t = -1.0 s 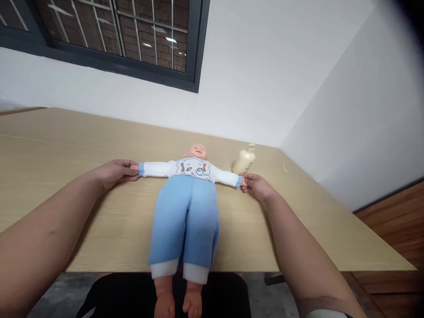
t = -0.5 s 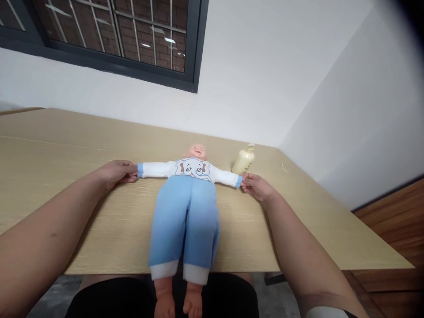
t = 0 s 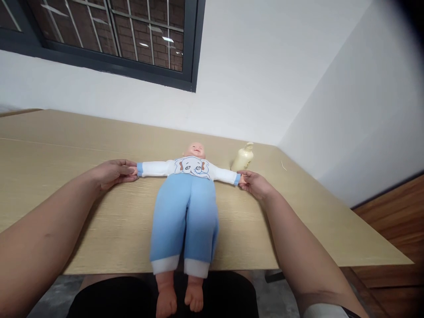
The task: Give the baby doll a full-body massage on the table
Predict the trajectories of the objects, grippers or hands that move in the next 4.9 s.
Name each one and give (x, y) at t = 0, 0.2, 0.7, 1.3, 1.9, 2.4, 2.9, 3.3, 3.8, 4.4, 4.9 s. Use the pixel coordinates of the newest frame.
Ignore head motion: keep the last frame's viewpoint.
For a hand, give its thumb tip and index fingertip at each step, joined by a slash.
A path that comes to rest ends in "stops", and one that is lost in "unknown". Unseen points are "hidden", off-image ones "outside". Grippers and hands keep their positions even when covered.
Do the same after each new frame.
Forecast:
left hand: (137, 174)/(139, 168) (139, 175)/(138, 169) (141, 170)/(134, 172) (141, 174)/(135, 171) (139, 171)/(135, 171) (142, 172)/(137, 170) (140, 170)/(134, 171) (140, 178)/(141, 170) (147, 171)/(146, 163) (182, 187)/(182, 163) (164, 164)/(162, 155)
right hand: (242, 180)/(238, 174) (242, 182)/(241, 178) (239, 174)/(241, 178) (242, 184)/(241, 177) (241, 180)/(240, 175) (241, 183)/(240, 177) (240, 179)/(238, 177) (242, 185)/(240, 178) (237, 178)/(241, 169) (205, 189)/(207, 167) (223, 170)/(226, 162)

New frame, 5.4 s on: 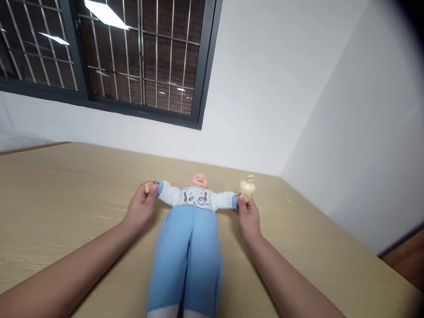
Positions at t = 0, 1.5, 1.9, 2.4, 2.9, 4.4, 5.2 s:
left hand: (160, 187)/(161, 185) (168, 195)/(168, 188) (187, 225)/(192, 202) (159, 191)/(160, 188) (162, 193)/(162, 186) (155, 189)/(159, 192) (181, 217)/(187, 198)
right hand: (238, 198)/(235, 196) (229, 204)/(233, 193) (203, 232)/(204, 207) (236, 200)/(237, 194) (230, 203)/(235, 194) unknown

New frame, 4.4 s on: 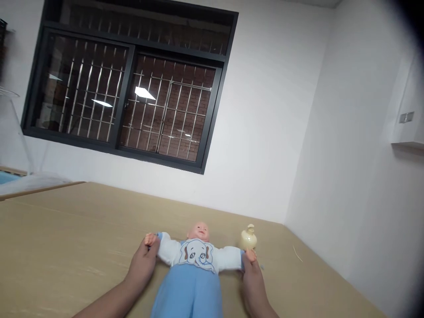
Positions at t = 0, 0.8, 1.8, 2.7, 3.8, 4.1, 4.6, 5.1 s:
baby doll in blue and white outfit: (192, 284) (195, 284) (193, 279) (193, 285) (194, 295) (194, 296) (199, 295) (200, 288)
left hand: (159, 238)/(161, 240) (180, 274)/(189, 250) (172, 251)/(176, 239) (158, 238)/(157, 236) (158, 235)/(156, 230) (152, 253)/(150, 258) outside (181, 305)/(194, 269)

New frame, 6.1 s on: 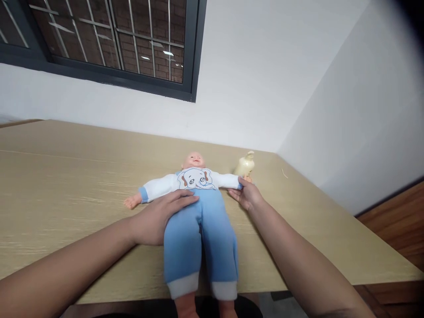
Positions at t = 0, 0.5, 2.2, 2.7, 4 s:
left hand: (182, 236)/(198, 200) (186, 204)/(193, 195) (185, 227)/(199, 202) (184, 211)/(193, 190) unknown
right hand: (237, 177)/(236, 179) (209, 203)/(209, 178) (241, 175)/(241, 173) (226, 184)/(236, 165) (206, 201)/(209, 176)

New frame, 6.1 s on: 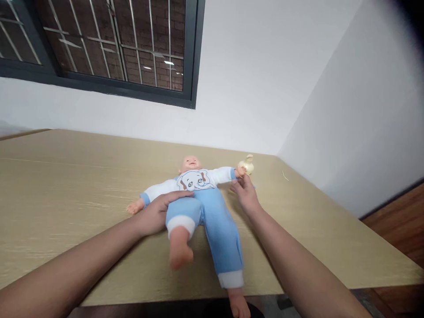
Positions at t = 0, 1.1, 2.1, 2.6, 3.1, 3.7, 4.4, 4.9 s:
baby doll in blue and white outfit: (198, 204) (200, 204) (186, 205) stops
left hand: (184, 212)/(194, 196) (183, 226)/(198, 211) (177, 195)/(167, 184) (180, 199)/(182, 181) (183, 198)/(191, 181) (186, 182)/(168, 171) (191, 187)/(195, 179) (188, 184)/(162, 170)
right hand: (232, 181)/(234, 171) (226, 193)/(226, 186) (212, 232)/(206, 193) (198, 251)/(190, 236) (194, 229)/(192, 210) (165, 292)/(167, 283) (188, 225)/(185, 218) outside/(179, 294)

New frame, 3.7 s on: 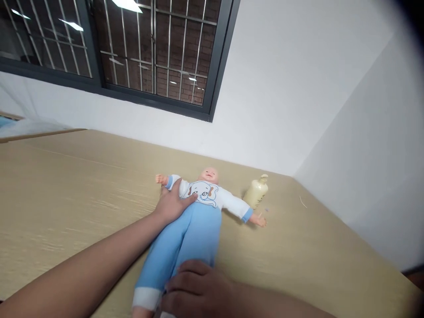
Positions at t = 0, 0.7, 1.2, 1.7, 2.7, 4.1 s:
left hand: (196, 193)/(180, 179) (200, 200)/(205, 191) (198, 196)/(174, 178) (200, 198)/(197, 185) (199, 197)/(186, 182) (197, 197)/(188, 182)
right hand: outside/(165, 309) (194, 243)/(192, 235) outside (199, 263)/(196, 256) outside outside/(182, 307)

